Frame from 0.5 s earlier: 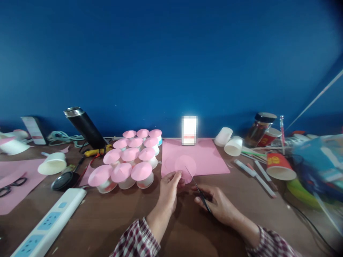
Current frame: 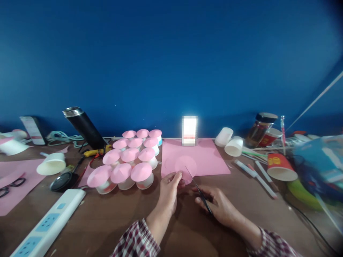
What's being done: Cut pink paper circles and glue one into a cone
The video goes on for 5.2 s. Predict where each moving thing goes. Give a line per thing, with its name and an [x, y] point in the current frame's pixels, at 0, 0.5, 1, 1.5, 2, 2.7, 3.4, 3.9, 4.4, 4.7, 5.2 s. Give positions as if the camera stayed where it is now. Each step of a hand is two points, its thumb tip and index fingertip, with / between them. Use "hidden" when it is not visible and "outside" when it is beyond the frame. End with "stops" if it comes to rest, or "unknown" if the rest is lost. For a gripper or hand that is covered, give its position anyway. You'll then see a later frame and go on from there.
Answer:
black-handled scissors: [199, 191] [199, 192] [198, 192] [207, 187] [236, 172] [236, 174] [245, 177] stops
pink paper circle with slit: [185, 167] [186, 167] [185, 168] [181, 165] [182, 171] [185, 172] [194, 173] [200, 173] stops
pink paper circle: [186, 180] [186, 180] [186, 180] [186, 180] [186, 180] [186, 180] [197, 179] [202, 179] [201, 177] stops
left hand: [183, 171]/[182, 175] [183, 171]/[183, 175] [183, 171]/[182, 175] [181, 170]/[179, 173] [180, 175]/[176, 165] [194, 185]/[172, 159] [194, 179]/[183, 161] [195, 168]/[188, 163] unknown
right hand: [195, 199]/[190, 191] [196, 199]/[191, 194] [195, 198]/[191, 196] [210, 197]/[209, 188] [237, 176]/[235, 172] [229, 175]/[227, 167] [212, 183]/[209, 171] [212, 169]/[210, 163] [216, 167]/[213, 163] [223, 176]/[218, 171] [253, 172]/[250, 166]

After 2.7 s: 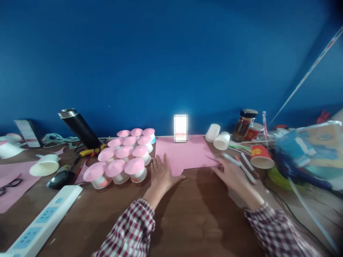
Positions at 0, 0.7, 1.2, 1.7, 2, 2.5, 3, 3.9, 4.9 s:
pink paper circle with slit: [176, 166] [184, 166] [189, 165] [189, 165] [189, 165] [189, 165] [189, 165] [186, 165] [185, 162]
pink paper circle: [176, 171] [185, 171] [190, 170] [189, 168] [189, 168] [189, 168] [189, 168] [187, 169] [188, 165]
white glue stick: [231, 159] [231, 159] [231, 159] [231, 159] [231, 159] [231, 159] [219, 156] [173, 169] [172, 169]
left hand: [184, 177]/[164, 154] [184, 171]/[174, 156] [184, 161]/[179, 157] unknown
right hand: [215, 166]/[214, 160] [199, 173]/[198, 163] [199, 160]/[198, 156] [202, 158]/[200, 156] [207, 166]/[204, 162] [237, 163]/[235, 158] [222, 160]/[218, 155] [190, 166]/[186, 157] [186, 163]/[186, 156]

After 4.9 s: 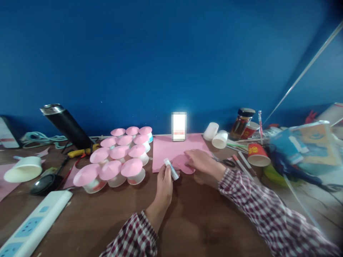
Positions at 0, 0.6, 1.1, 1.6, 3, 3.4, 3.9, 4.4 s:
pink paper circle with slit: [184, 161] [185, 158] [186, 157] [187, 163] [185, 196] stops
white glue stick: [171, 169] [171, 169] [171, 169] [166, 169] [184, 168] [193, 176] [196, 178] [186, 172]
left hand: [169, 165]/[173, 164] [170, 164]/[173, 167] [170, 164]/[174, 166] [165, 162]/[167, 163] [187, 174]/[185, 167] [189, 181]/[194, 172] [194, 183]/[194, 180] [185, 178]/[189, 179]
right hand: [186, 162]/[185, 155] [188, 159]/[186, 149] [188, 161]/[185, 154] [189, 164]/[199, 166] [192, 174]/[188, 170] [195, 172]/[202, 182] [198, 168]/[205, 183] [243, 143]/[243, 157]

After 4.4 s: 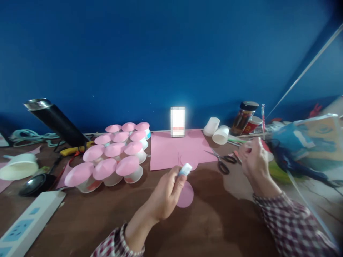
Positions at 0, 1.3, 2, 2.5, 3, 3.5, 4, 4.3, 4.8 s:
white glue stick: [184, 171] [183, 173] [177, 171] [178, 172] stops
small clear glue cap: [249, 146] hidden [220, 149] stops
left hand: [184, 177]/[188, 178] [187, 177]/[187, 170] [178, 169]/[179, 169] [180, 172]/[182, 171] [181, 172]/[183, 174] stops
right hand: [246, 138]/[245, 153] [224, 150]/[221, 146] [184, 181]/[185, 178] [186, 176]/[185, 184] [189, 170]/[190, 191] [186, 175]/[189, 192] [183, 181]/[185, 187] [183, 181]/[183, 184] [183, 183]/[185, 186]

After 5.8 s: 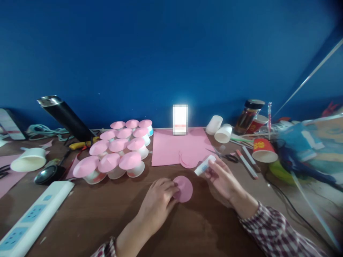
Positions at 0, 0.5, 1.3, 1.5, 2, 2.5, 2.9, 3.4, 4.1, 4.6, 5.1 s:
pink paper circle with slit: [183, 189] [183, 183] stops
white glue stick: [205, 166] [195, 177] [183, 181] [182, 182] [181, 185] [183, 186] [185, 186] [183, 184] [185, 187] [184, 182] [189, 183]
left hand: [177, 196]/[181, 191] [175, 187]/[182, 185] stops
right hand: [209, 160]/[208, 162] [195, 172]/[194, 169] [184, 183]/[181, 177] [184, 185]/[180, 179] [182, 190]/[180, 187] [184, 191]/[181, 188] [185, 191]/[184, 189] [185, 188]/[181, 185] [187, 192]/[184, 188] [187, 185]/[183, 181] [189, 185]/[188, 183]

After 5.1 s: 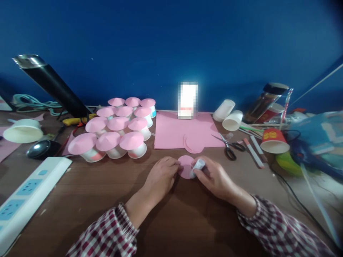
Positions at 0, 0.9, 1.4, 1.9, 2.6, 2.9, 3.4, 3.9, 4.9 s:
pink paper circle with slit: [186, 167] [186, 167] [186, 167] [187, 167] [184, 169] [185, 170] [185, 173] [192, 153] [194, 152]
white glue stick: [197, 168] [196, 167] [197, 167] [205, 166] [219, 155] [217, 160] [217, 160] hidden hidden
left hand: [175, 171]/[183, 169] [176, 171]/[184, 169] [176, 170]/[184, 169] [175, 170]/[183, 169] [175, 167]/[176, 158] [176, 168]/[179, 162] [179, 166]/[180, 164] [188, 155]/[187, 156] [192, 156]/[189, 155]
right hand: [195, 169]/[193, 168] [194, 170]/[192, 166] [196, 169]/[193, 165] [203, 164]/[202, 164] [219, 155]/[221, 152] [195, 170]/[193, 161] [195, 169]/[193, 165] [200, 152]/[201, 157] [199, 154]/[201, 154]

